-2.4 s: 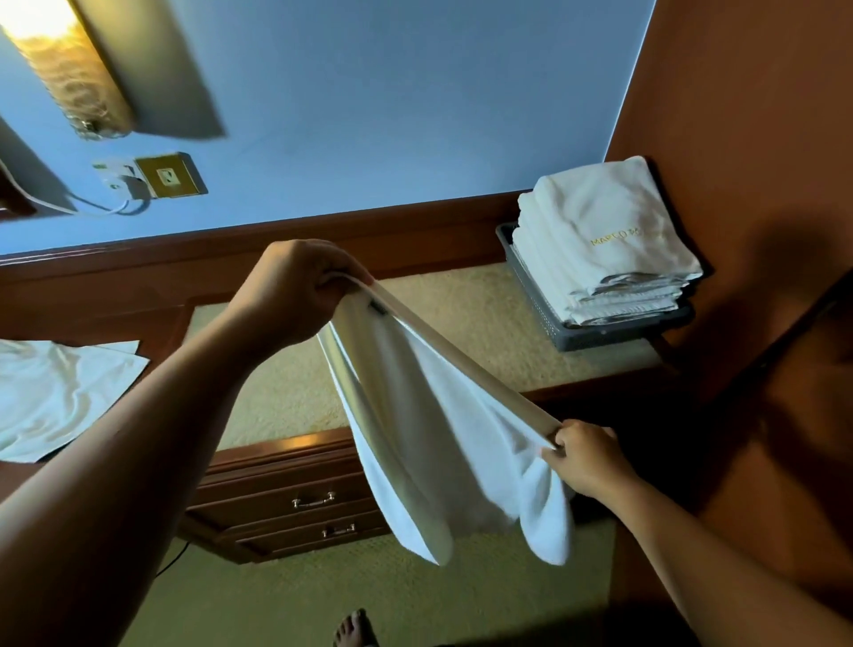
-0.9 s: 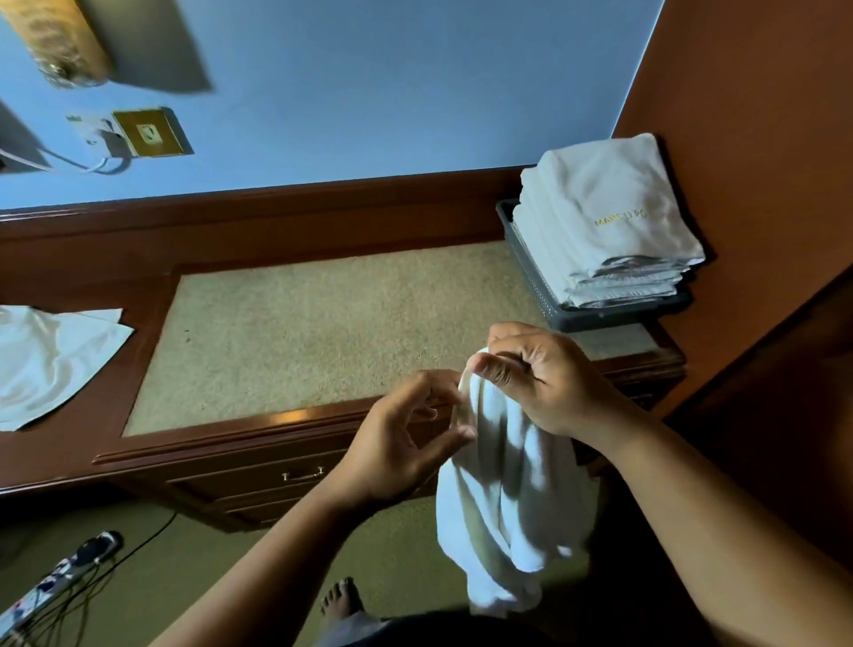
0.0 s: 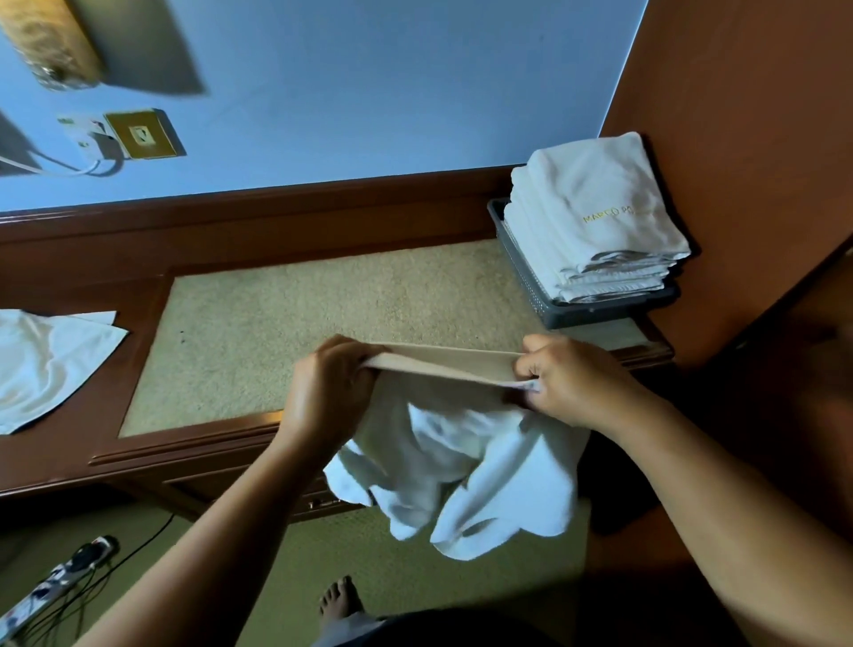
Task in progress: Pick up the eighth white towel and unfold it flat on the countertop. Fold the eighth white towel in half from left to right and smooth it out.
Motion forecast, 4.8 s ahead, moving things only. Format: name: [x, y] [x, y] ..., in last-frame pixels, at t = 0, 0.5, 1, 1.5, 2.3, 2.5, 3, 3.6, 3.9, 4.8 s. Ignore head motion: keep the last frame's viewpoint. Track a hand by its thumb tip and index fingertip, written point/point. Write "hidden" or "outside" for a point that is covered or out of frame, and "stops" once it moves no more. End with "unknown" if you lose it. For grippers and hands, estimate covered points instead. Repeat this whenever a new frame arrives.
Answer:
white hotel towel: [460, 447] [404, 428] [410, 441] [413, 434] [427, 424] [419, 424] [378, 448] [323, 365] [301, 302] [311, 339]
left hand: [367, 368]/[383, 352] [342, 358]/[348, 350] [313, 342]/[314, 339] [295, 353]/[292, 352] [305, 381]/[309, 370] [272, 399]/[276, 385] [189, 461]/[195, 455] [110, 326]/[95, 307] [108, 230]/[108, 219] [298, 371]/[299, 350]
right hand: [509, 394]/[538, 389] [548, 424]/[574, 416] [543, 398]/[573, 414] [548, 368]/[579, 392] [569, 348]/[575, 358] [585, 338]/[579, 333] [564, 361]/[561, 351] [493, 263]/[476, 257] [453, 192]/[452, 184] [417, 359]/[434, 337]

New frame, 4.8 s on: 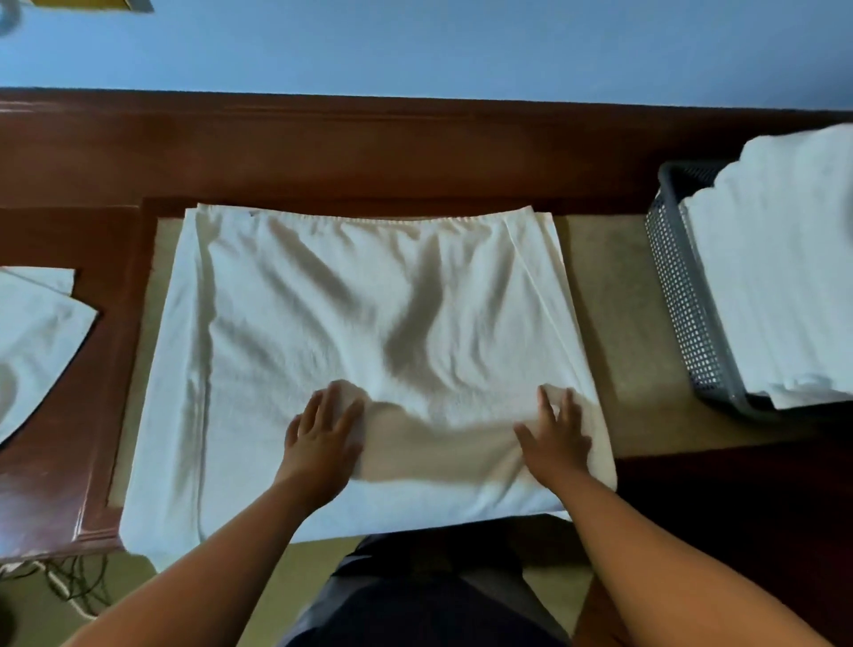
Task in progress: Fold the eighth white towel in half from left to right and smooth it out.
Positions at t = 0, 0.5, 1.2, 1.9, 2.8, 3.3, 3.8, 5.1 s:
white hotel towel: [373, 374] [392, 371] [396, 345] [405, 354] [404, 375] [385, 380] [346, 377] [320, 382]
left hand: [357, 435]/[357, 394] [448, 444]/[446, 407] [482, 339]/[484, 303] [514, 393]/[516, 353] [385, 521]/[390, 466] [113, 554]/[133, 494] [153, 529]/[126, 527] [157, 500]/[151, 488]
right hand: [519, 424]/[544, 389] [573, 430]/[581, 382] [540, 295]/[550, 262] [587, 384]/[611, 347] [508, 518]/[498, 477] [287, 544]/[280, 492] [225, 506]/[201, 463] [172, 464]/[130, 439]

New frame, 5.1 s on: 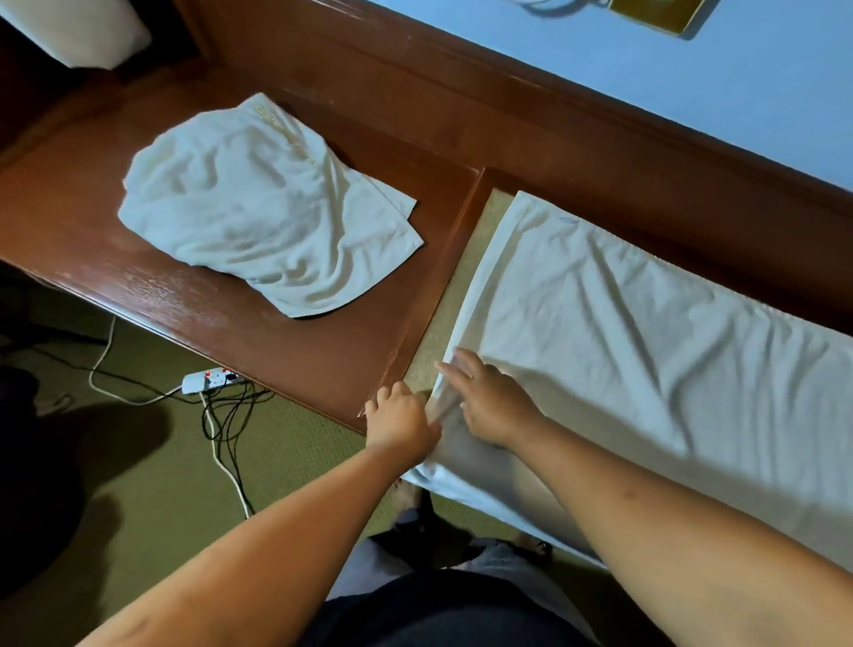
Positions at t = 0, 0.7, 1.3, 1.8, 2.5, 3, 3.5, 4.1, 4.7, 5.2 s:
white hotel towel: [646, 400] [737, 454] [743, 490] [745, 517] [736, 559] [755, 526] [737, 470] [739, 418] [710, 403] [708, 420]
left hand: [436, 421]/[422, 406] [591, 557]/[582, 543] [587, 597]/[565, 587] [561, 618]/[543, 630] [504, 637]/[488, 620] [548, 567]/[536, 549] [572, 479]/[547, 456] [611, 309]/[601, 307] [624, 254]/[626, 242] [614, 305]/[592, 296]
right hand: [467, 399]/[441, 361] [647, 443]/[634, 436] [658, 592]/[681, 614] [675, 626]/[671, 614] outside [666, 636]/[680, 592] [665, 524]/[688, 484] [643, 378]/[668, 337] [710, 301]/[704, 314] [697, 325]/[709, 336]

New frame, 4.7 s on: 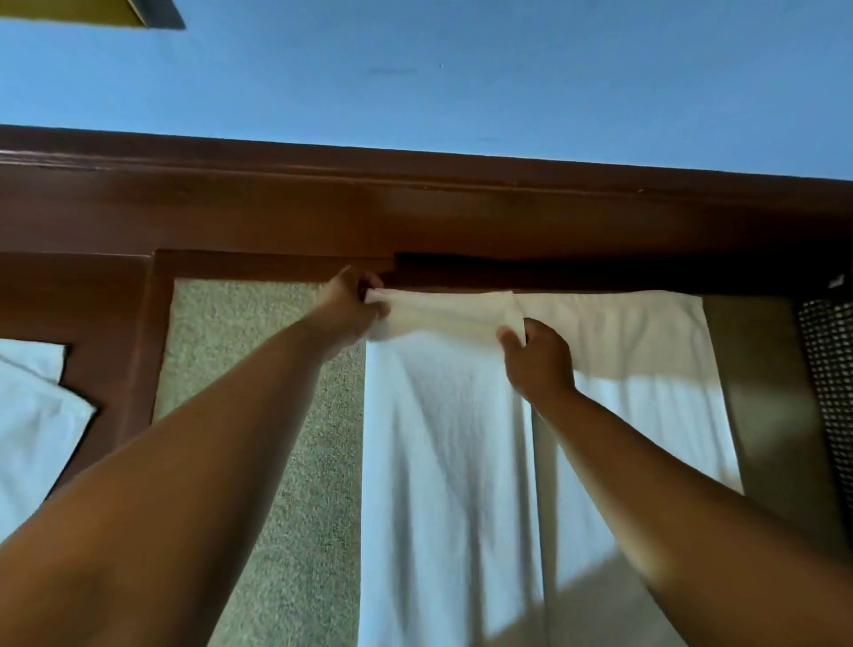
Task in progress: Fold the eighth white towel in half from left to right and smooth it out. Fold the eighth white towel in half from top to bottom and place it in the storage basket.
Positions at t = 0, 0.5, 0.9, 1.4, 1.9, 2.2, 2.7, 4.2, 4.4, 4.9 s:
white hotel towel: [533, 474] [534, 503] [559, 515] [577, 543] [583, 546] [588, 559] [587, 570] [489, 631] [496, 646] [498, 622]
left hand: [383, 304]/[378, 288] [377, 400]/[353, 390] [403, 639]/[392, 635] outside outside outside outside outside outside outside
right hand: [502, 327]/[505, 338] [490, 375]/[518, 367] outside/[518, 629] outside/[654, 627] outside/[761, 639] outside/[742, 635] outside outside outside outside

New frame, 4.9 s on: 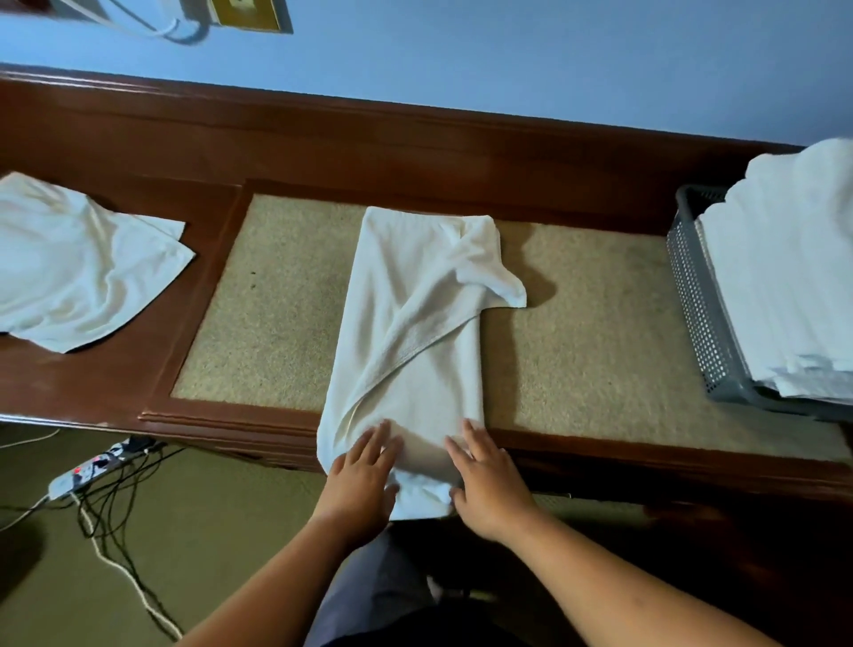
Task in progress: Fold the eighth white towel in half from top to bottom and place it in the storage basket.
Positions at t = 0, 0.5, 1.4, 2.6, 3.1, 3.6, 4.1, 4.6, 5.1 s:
white hotel towel: [413, 354] [417, 322] [416, 307] [408, 316] [407, 334] [409, 336] [409, 358] [402, 391] [360, 451]
left hand: [399, 479]/[400, 430] [404, 370]/[401, 345] [409, 215]/[406, 216] [376, 312]/[360, 324] [366, 405]/[344, 400] [347, 426]/[322, 435] [368, 499]/[348, 496] [334, 570]/[332, 554] [280, 593]/[285, 574]
right hand: [451, 483]/[448, 432] [433, 382]/[439, 342] [425, 241]/[439, 210] [429, 356]/[441, 314] [436, 421]/[451, 375] [456, 454]/[477, 434] [435, 483]/[457, 478] [448, 559]/[454, 551] [409, 612]/[404, 597]

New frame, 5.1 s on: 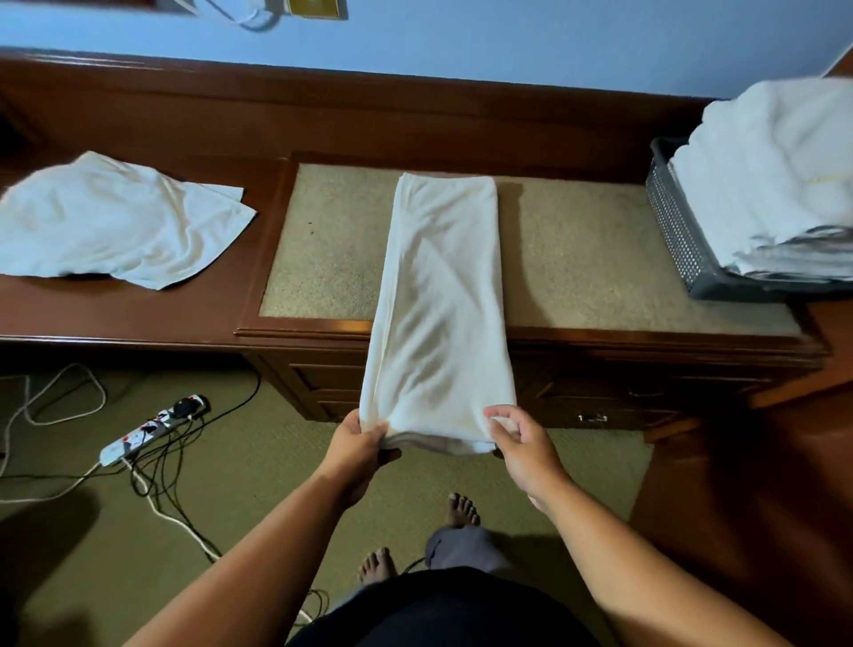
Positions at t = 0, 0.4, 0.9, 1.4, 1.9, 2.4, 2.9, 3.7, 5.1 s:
white hotel towel: [440, 313] [427, 349] [437, 356] [496, 358] [494, 252] [456, 243] [449, 270] [457, 122] [443, 228]
left hand: [385, 425]/[387, 413] [360, 468]/[361, 458] [367, 480]/[346, 437] [417, 453]/[440, 443] [425, 261]/[444, 245] [396, 177]/[403, 188] [389, 211]/[381, 224] [423, 104]/[418, 103] [413, 245]/[404, 266]
right hand: [488, 423]/[483, 413] [493, 479]/[488, 455] [519, 500]/[498, 487] [616, 447]/[582, 437] [571, 266]/[571, 256] [503, 175]/[507, 185] [475, 210]/[488, 217] [523, 95]/[537, 90] [477, 260]/[479, 275]

